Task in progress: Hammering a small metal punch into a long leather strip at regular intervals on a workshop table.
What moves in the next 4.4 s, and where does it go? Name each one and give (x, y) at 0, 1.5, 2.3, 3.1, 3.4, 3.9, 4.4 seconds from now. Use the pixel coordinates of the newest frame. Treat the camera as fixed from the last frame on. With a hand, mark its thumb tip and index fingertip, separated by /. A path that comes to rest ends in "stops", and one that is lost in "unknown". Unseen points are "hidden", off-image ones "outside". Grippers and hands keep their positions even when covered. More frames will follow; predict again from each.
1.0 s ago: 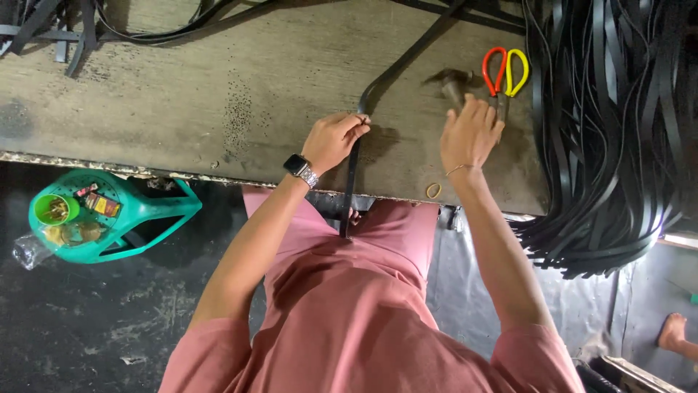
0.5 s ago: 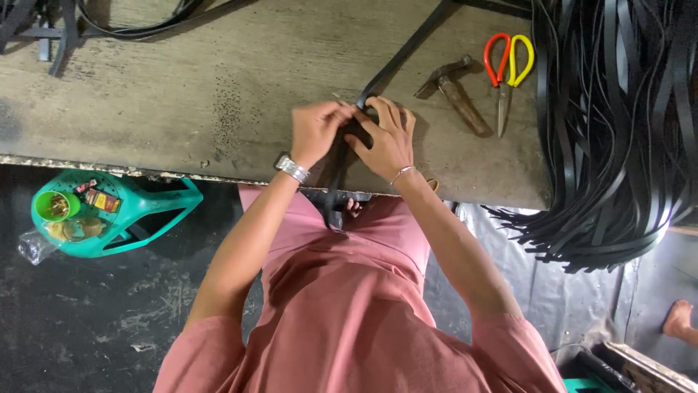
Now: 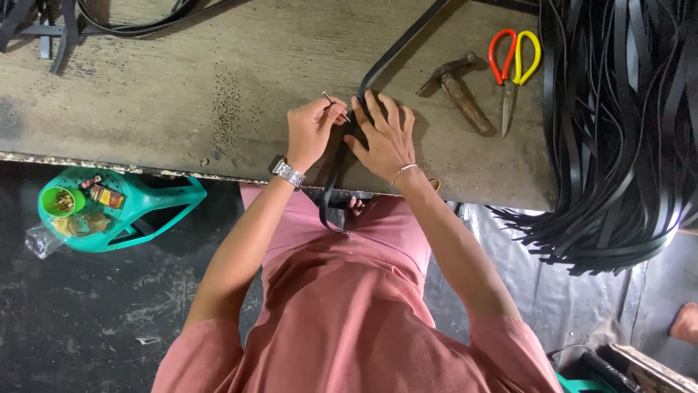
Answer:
wooden-handled hammer: (461, 97) (447, 87) (387, 131) (465, 103) stops
small metal punch: (336, 106) (355, 113) (354, 116) (354, 110) (342, 103) (296, 65) (282, 94)
left hand: (339, 102)/(344, 106) (350, 117)/(354, 121) (353, 119)/(352, 124) (357, 120)/(353, 120) (350, 110)/(351, 118) (306, 77)/(298, 80) (346, 137)/(336, 126)
right hand: (346, 137)/(352, 100) (437, 104)/(457, 108) (387, 147)/(411, 154) (352, 136)/(357, 109) (347, 137)/(356, 108) (353, 138)/(365, 102) (364, 135)/(370, 105)

